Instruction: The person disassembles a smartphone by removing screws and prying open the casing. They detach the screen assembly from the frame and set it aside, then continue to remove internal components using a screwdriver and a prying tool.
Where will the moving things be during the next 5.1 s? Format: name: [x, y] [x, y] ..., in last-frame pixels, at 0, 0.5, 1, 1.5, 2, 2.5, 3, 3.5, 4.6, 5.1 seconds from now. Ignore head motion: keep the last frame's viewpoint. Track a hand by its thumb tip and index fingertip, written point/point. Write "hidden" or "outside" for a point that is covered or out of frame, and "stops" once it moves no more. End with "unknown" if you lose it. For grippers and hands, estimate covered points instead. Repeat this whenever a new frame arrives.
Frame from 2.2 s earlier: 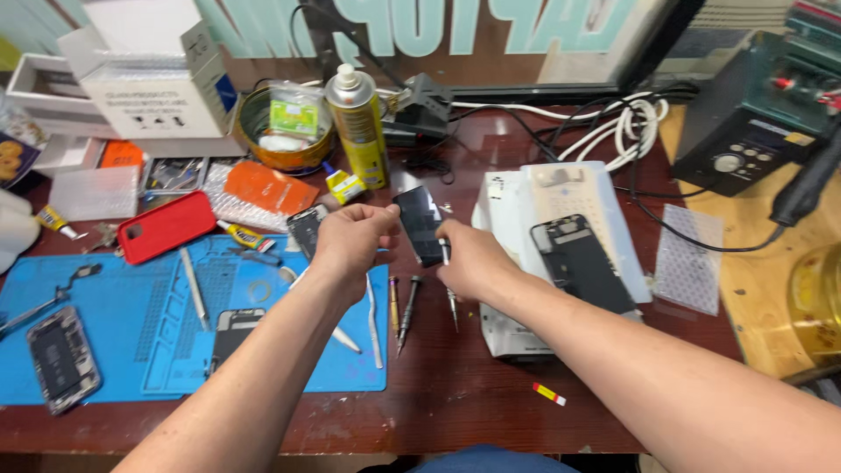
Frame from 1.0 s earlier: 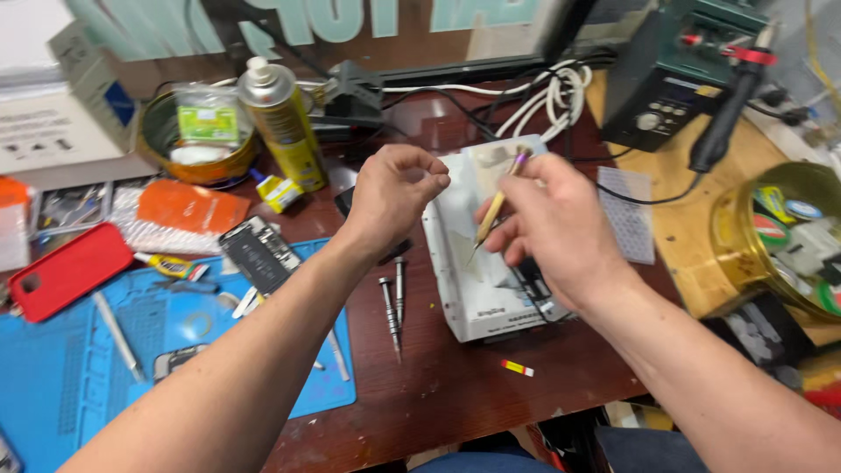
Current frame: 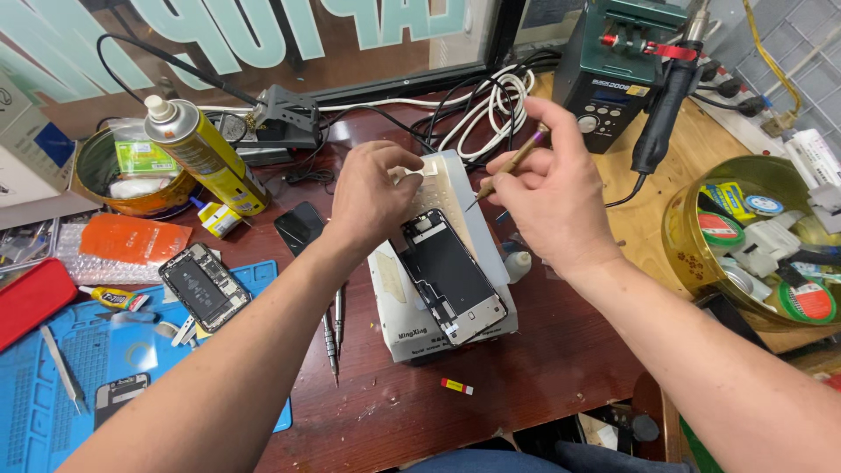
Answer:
gold screwdriver with purple cap: [510, 164] [467, 181] [462, 183] [457, 182] [458, 182] [453, 183] hidden hidden [461, 199] [479, 187]
left hand: [415, 178]/[418, 168] [423, 230]/[421, 224] [420, 228]/[425, 221] [418, 227]/[424, 223] [418, 228]/[423, 224] [419, 228]/[424, 224] [420, 233]/[422, 228] [423, 232]/[421, 229] [425, 228]/[415, 222] [413, 242]/[400, 217]
right hand: [499, 171]/[527, 106] [461, 193]/[476, 136] [460, 192]/[472, 135] [457, 191]/[467, 136] [456, 193]/[468, 135] [450, 194]/[454, 143] [439, 195]/[447, 182] [440, 195]/[441, 179] [465, 187]/[469, 175] [484, 175]/[487, 155]

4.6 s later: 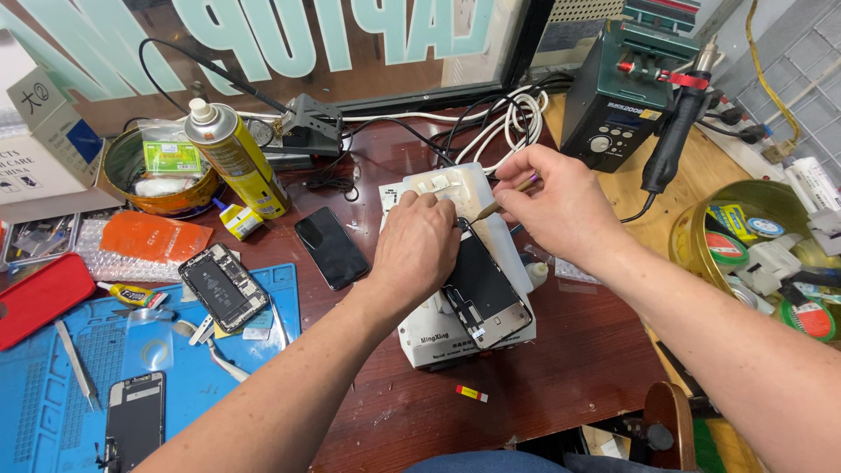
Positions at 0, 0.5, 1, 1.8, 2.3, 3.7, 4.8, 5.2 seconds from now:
gold screwdriver with purple cap: [502, 201] [518, 192] [522, 194] [522, 206] [524, 203] [476, 211] [439, 222] [441, 211]
left hand: [455, 231]/[444, 225] [443, 243]/[430, 219] [463, 226]/[455, 211] [450, 238]/[441, 224] [450, 235]/[443, 224] [437, 240]/[425, 232] [408, 248]/[410, 233] [345, 331]/[336, 343]
right hand: [498, 192]/[501, 181] [517, 182]/[519, 163] [525, 181]/[526, 167] [521, 198]/[524, 184] [527, 190]/[532, 177] [475, 199]/[477, 172] [437, 220]/[421, 201] [437, 189]/[434, 135]

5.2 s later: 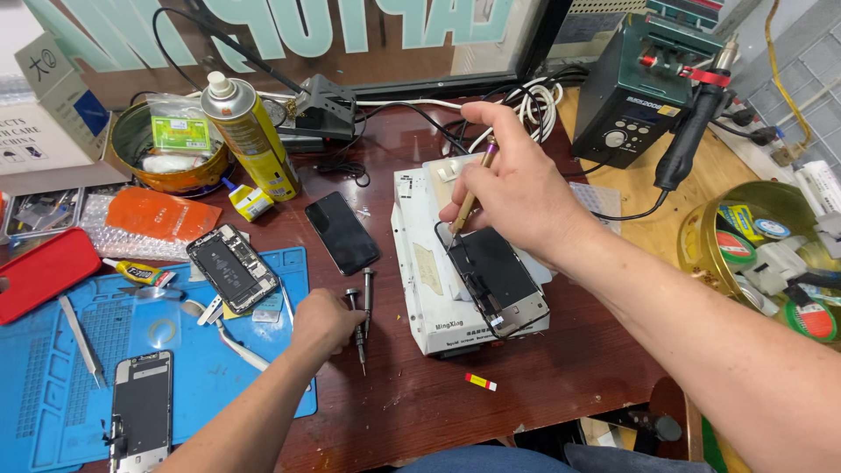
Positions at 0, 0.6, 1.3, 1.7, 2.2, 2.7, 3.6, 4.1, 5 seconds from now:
gold screwdriver with purple cap: [470, 194] [498, 169] [560, 122] [549, 154] [512, 166] [514, 166] [465, 193] [475, 193] [477, 191]
ribbed silver screwdriver: [357, 330] [351, 289] [524, 149] [497, 189] [487, 200] [487, 200] [470, 226] stops
silver screwdriver with round cap: [368, 300] [368, 300] [368, 300] [376, 298] hidden hidden [356, 284] stops
left hand: [358, 315]/[348, 327] [369, 303]/[356, 301] [362, 295]/[366, 287] [374, 309]/[367, 289] [456, 230]/[454, 208] [458, 234]/[457, 222] stops
right hand: [469, 172]/[467, 118] [468, 170]/[467, 184] [519, 119]/[524, 136] [503, 158]/[524, 148] [494, 173]/[494, 171] [495, 175]/[497, 173] [462, 198]/[473, 185] [469, 201]/[481, 184] [467, 202]/[477, 179]

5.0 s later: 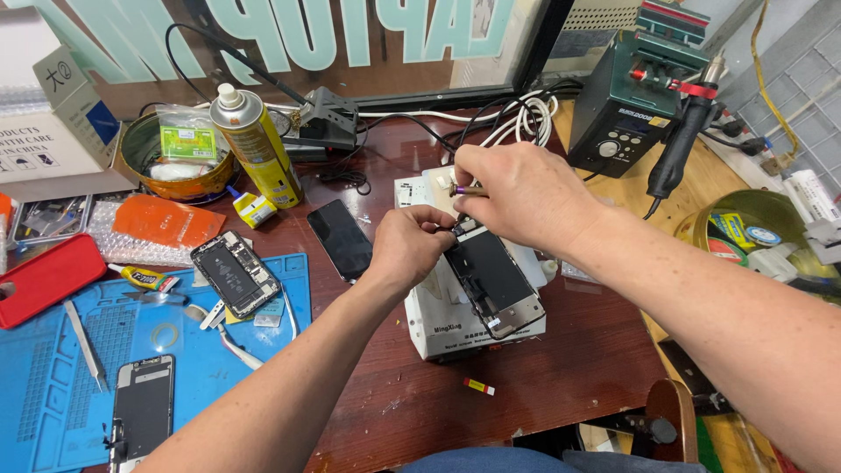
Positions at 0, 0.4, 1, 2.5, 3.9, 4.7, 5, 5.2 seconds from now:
gold screwdriver with purple cap: [472, 192] [490, 181] [521, 175] [517, 171] [506, 197] [500, 196] [478, 199] [477, 201]
ribbed silver screwdriver: [463, 218] [475, 203] [505, 195] [488, 196] [479, 212] [477, 214] [465, 223] [463, 225]
left hand: [453, 240]/[454, 229] [450, 239]/[451, 228] [452, 227]/[449, 222] [422, 225]/[421, 230] [456, 235]/[449, 220] stops
right hand: [462, 203]/[472, 180] [476, 191]/[480, 167] [501, 195]/[512, 181] [485, 188]/[495, 172] [492, 203]/[498, 177] [487, 202]/[491, 173] [467, 212]/[475, 178] [460, 211]/[479, 180]

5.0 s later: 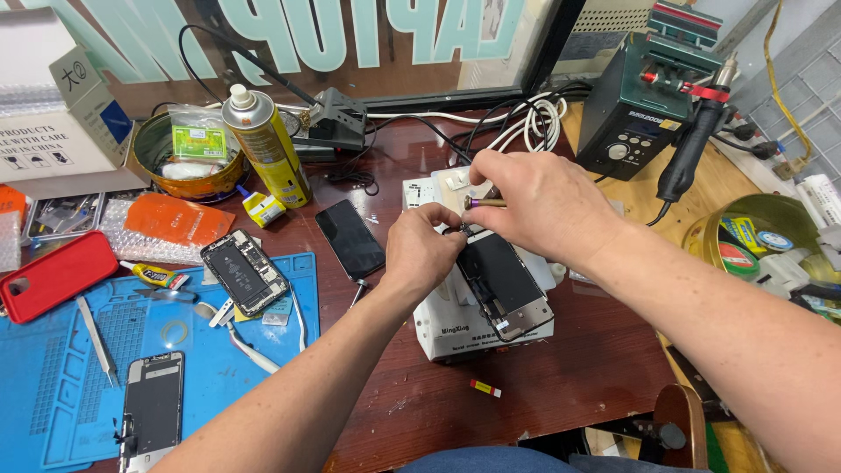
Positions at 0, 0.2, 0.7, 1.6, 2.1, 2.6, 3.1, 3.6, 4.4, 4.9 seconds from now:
gold screwdriver with purple cap: [486, 202] [485, 204] [486, 200] [561, 177] [599, 187] [589, 192] [580, 207] [589, 210] [552, 203] [554, 216]
ribbed silver screwdriver: [473, 226] [471, 227] [470, 224] [543, 189] [576, 200] [569, 205] [559, 219] [567, 220] [473, 157] [345, 313]
small black earpiece flex cable: hidden hidden hidden hidden hidden [479, 219] [479, 219] [462, 195] [485, 163] [467, 205]
left hand: [461, 236]/[456, 228] [462, 238]/[456, 228] [462, 238]/[455, 228] [454, 217]/[451, 213] [478, 189]/[483, 180] [467, 191]/[469, 181] [482, 223]/[473, 214] [460, 199]/[454, 191] [475, 157]/[484, 153] [356, 273]/[358, 281]
right hand: [474, 215]/[484, 181] [468, 214]/[488, 183] [477, 211]/[486, 179] [544, 191]/[560, 170] [577, 200]/[591, 182] [571, 204]/[581, 188] [562, 217]/[572, 203] [569, 221]/[579, 205] [524, 163]/[529, 166] [538, 216]/[535, 228]

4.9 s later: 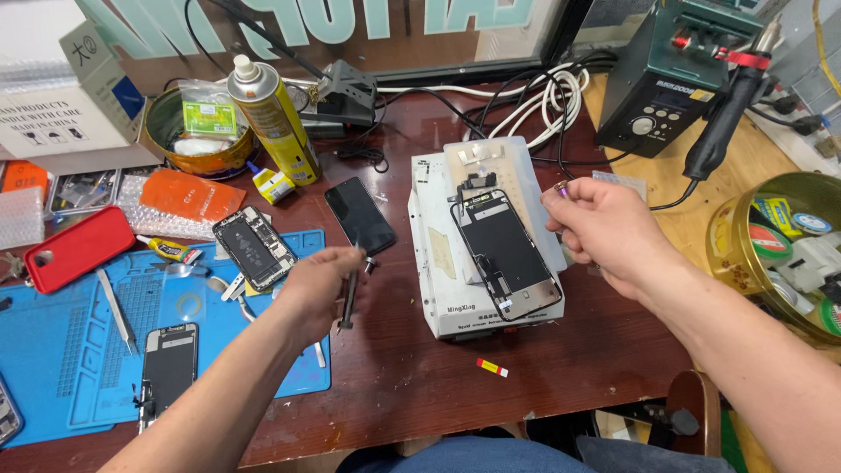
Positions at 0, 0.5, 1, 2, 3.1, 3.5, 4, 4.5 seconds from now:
gold screwdriver with purple cap: [565, 196] [575, 216] [560, 242] [563, 239] [472, 193] [279, 263] [170, 291] [185, 323]
ribbed silver screwdriver: [351, 292] [392, 287] [395, 291] hidden [376, 324] stops
phone screen assembly with black backing: [506, 254] [506, 254] [506, 254] [520, 253] [418, 216] [200, 287] [34, 387] outside
left hand: [360, 253]/[363, 261] [391, 299]/[389, 283] [394, 309]/[385, 287] [473, 240]/[462, 237] [405, 228]/[412, 221] [224, 329]/[220, 296] [52, 407]/[55, 394] [36, 382]/[37, 371]
right hand: [547, 196]/[544, 208] [548, 223]/[550, 226] [539, 263]/[552, 250] [554, 257]/[549, 259] [462, 218]/[468, 217] [265, 279]/[279, 295] [159, 306]/[174, 315] [173, 337]/[182, 341]

